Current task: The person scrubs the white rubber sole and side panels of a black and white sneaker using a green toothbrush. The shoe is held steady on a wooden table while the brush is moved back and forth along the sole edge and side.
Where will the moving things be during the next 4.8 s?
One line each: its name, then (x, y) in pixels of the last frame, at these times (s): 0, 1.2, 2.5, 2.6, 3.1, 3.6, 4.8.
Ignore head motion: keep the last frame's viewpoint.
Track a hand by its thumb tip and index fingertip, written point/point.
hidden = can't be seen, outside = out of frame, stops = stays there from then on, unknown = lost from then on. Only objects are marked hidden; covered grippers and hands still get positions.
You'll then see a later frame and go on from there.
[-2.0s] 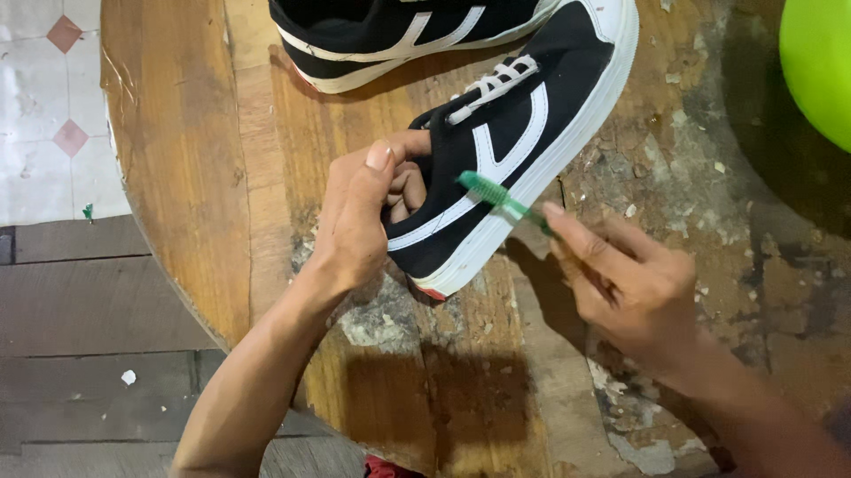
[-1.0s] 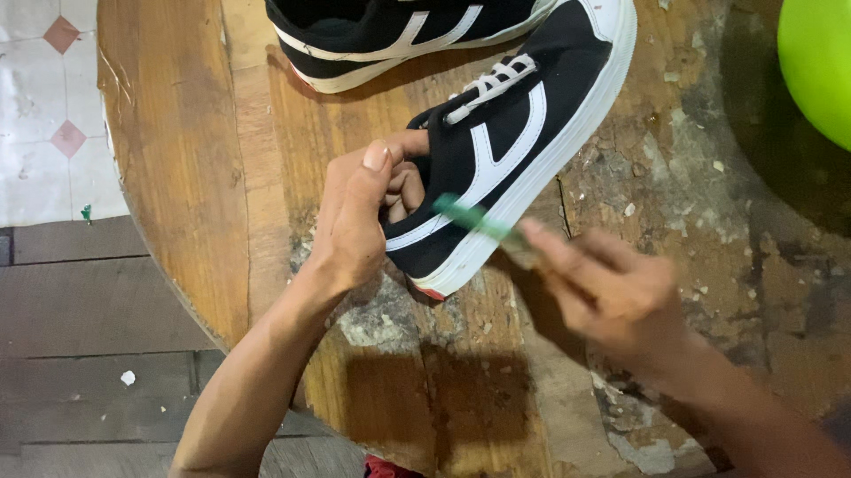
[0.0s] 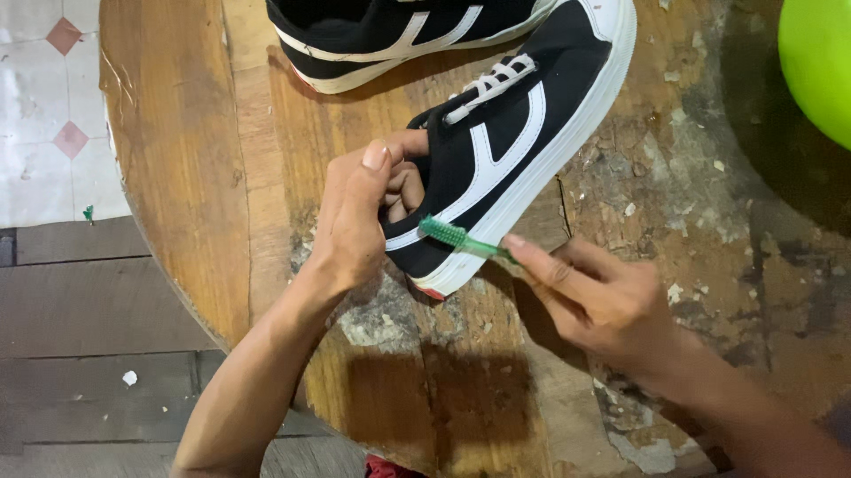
green toothbrush: (497, 252) (531, 213) (488, 264) (508, 240) (525, 221) (489, 262) (487, 263)
right hand: (522, 279)/(518, 246) (563, 236)/(556, 207) (515, 285)/(507, 257) (539, 266)/(537, 232) (544, 249)/(550, 213) (517, 280)/(508, 255) (523, 276)/(505, 257)

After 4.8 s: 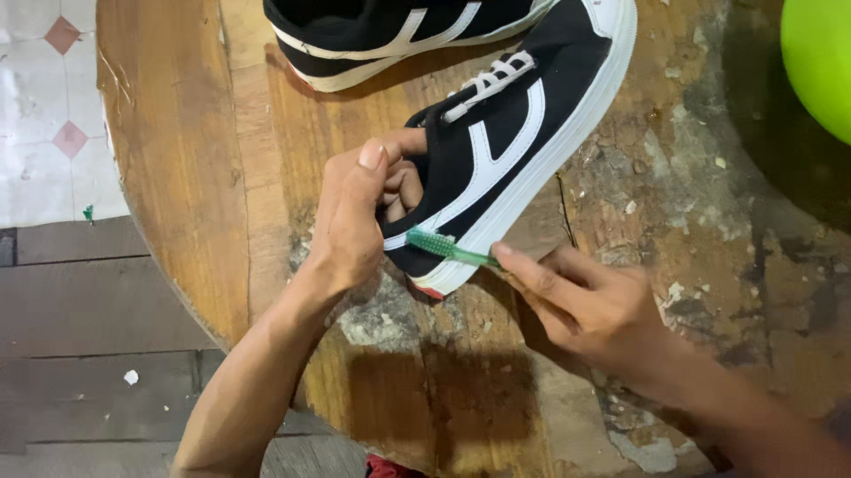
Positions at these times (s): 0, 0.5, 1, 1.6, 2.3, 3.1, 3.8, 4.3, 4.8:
green toothbrush: (485, 262) (515, 229) (517, 223) (503, 240) (512, 235) (535, 208) (538, 206) (503, 269) (547, 206)
left hand: (374, 142)/(452, 155) (373, 141)/(447, 165) (371, 143)/(445, 158) (375, 141)/(449, 158) (372, 143)/(447, 159) (410, 150)/(456, 168) (409, 149)/(394, 213) (412, 149)/(396, 214) (421, 150)/(456, 167)
right hand: (522, 274)/(504, 255) (543, 252)/(544, 213) (535, 263)/(546, 218) (542, 255)/(535, 225) (550, 250)/(541, 222) (559, 240)/(558, 207) (565, 238)/(562, 202) (527, 285)/(521, 285) (569, 245)/(560, 247)

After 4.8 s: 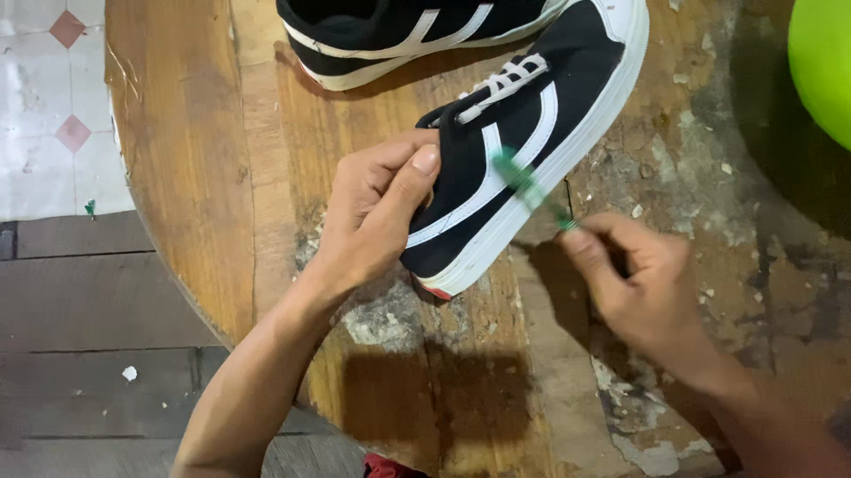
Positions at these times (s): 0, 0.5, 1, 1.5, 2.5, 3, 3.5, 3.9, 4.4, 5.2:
black and white sneaker: (524, 143) (520, 142) (518, 142) (520, 143) (518, 142) (500, 141) (499, 143) (503, 143) (503, 146) (511, 150)
green toothbrush: (552, 208) (527, 235) (532, 228) (560, 202) (570, 193) (543, 217) (610, 146) (623, 143) (570, 189) (668, 136)
left hand: (431, 150)/(465, 168) (455, 163)/(465, 156) (450, 161)/(461, 158) (453, 162)/(463, 155) (448, 155)/(459, 160) (440, 158)/(436, 152) (444, 158)/(436, 155) (448, 159)/(440, 156) (444, 166)/(443, 147) (451, 186)/(454, 163)
right hand: (574, 247)/(564, 249) (556, 259)/(547, 269) (560, 252)/(554, 254) (586, 230)/(578, 231) (598, 223)/(590, 228) (567, 244)/(564, 228) (629, 185)/(626, 169) (635, 181)/(626, 163) (597, 217)/(588, 201) (685, 169)/(676, 156)

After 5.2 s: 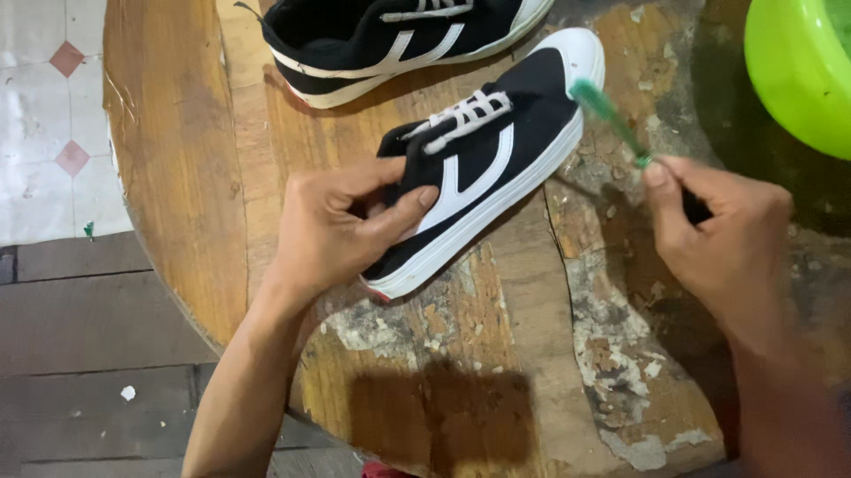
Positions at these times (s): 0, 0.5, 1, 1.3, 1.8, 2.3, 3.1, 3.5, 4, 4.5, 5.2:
black and white sneaker: (481, 159) (489, 179) (486, 187) (482, 186) (500, 130) (510, 151) (497, 152) (500, 147) (500, 147) (513, 167) (525, 169)
green toothbrush: (632, 142) (644, 152) (621, 158) (605, 158) (625, 141) (611, 153) (541, 210) (575, 180) (536, 217) (593, 166) (586, 167)
left hand: (427, 194)/(430, 173) (447, 236)/(457, 225) (421, 199)/(412, 169) (397, 182)/(407, 164) (444, 190)/(435, 174) (486, 226)/(486, 212) (462, 233)/(479, 226) (466, 226)/(481, 222) (461, 234)/(483, 221) (505, 239)/(501, 243) (516, 242)/(503, 250)
right hand: (649, 172)/(641, 160) (671, 175)/(679, 159) (645, 182)/(652, 172) (626, 192)/(637, 170) (651, 189)/(650, 150) (644, 185)/(638, 163) (575, 246)/(572, 216) (606, 224)/(603, 190) (571, 241)/(557, 218) (615, 213)/(626, 173) (617, 215)/(623, 175)

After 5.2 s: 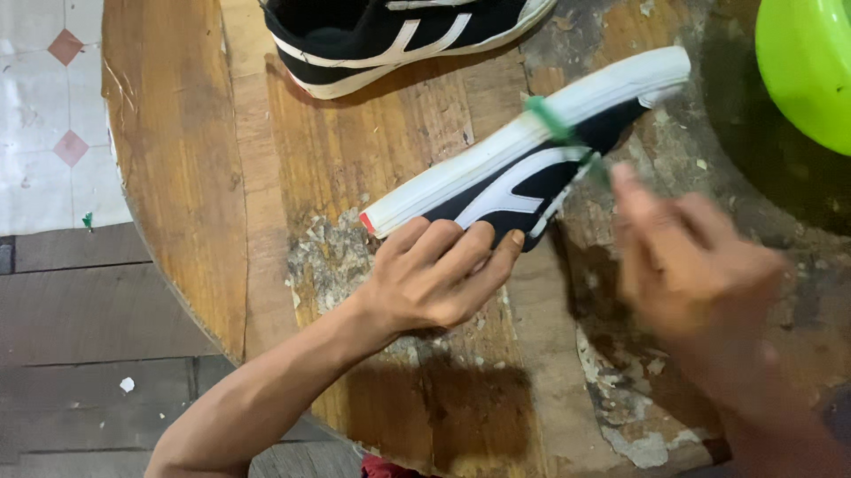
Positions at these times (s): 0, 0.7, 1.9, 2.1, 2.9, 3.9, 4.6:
black and white sneaker: (527, 159) (521, 151) (512, 127) stops
green toothbrush: (589, 159) (635, 128) (568, 163) (613, 137) (587, 155) (586, 154) (577, 162)
left hand: (516, 234)/(503, 243) (493, 228)/(510, 230) (462, 208)/(499, 195) (464, 206)/(498, 197) (456, 208)/(490, 210) (461, 208)/(487, 208) (456, 215)/(489, 209)
right hand: (620, 209)/(626, 168) (662, 173)/(672, 142) (600, 206)/(602, 173) (639, 180)/(646, 146) (617, 200)/(619, 174) (616, 199)/(621, 164) (610, 210)/(612, 170)

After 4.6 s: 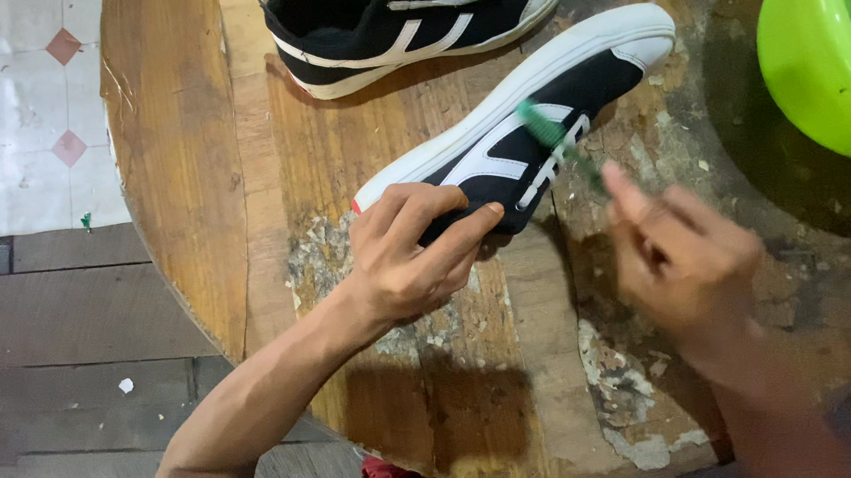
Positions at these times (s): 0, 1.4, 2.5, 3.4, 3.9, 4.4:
green toothbrush: (581, 162) (562, 186) (545, 209) (569, 175) (552, 196) (578, 168)
right hand: (613, 210)/(616, 170) (597, 223)/(602, 191) (580, 237)/(577, 211) (605, 222)/(610, 187) (591, 230)/(595, 200) (612, 206)/(609, 172)

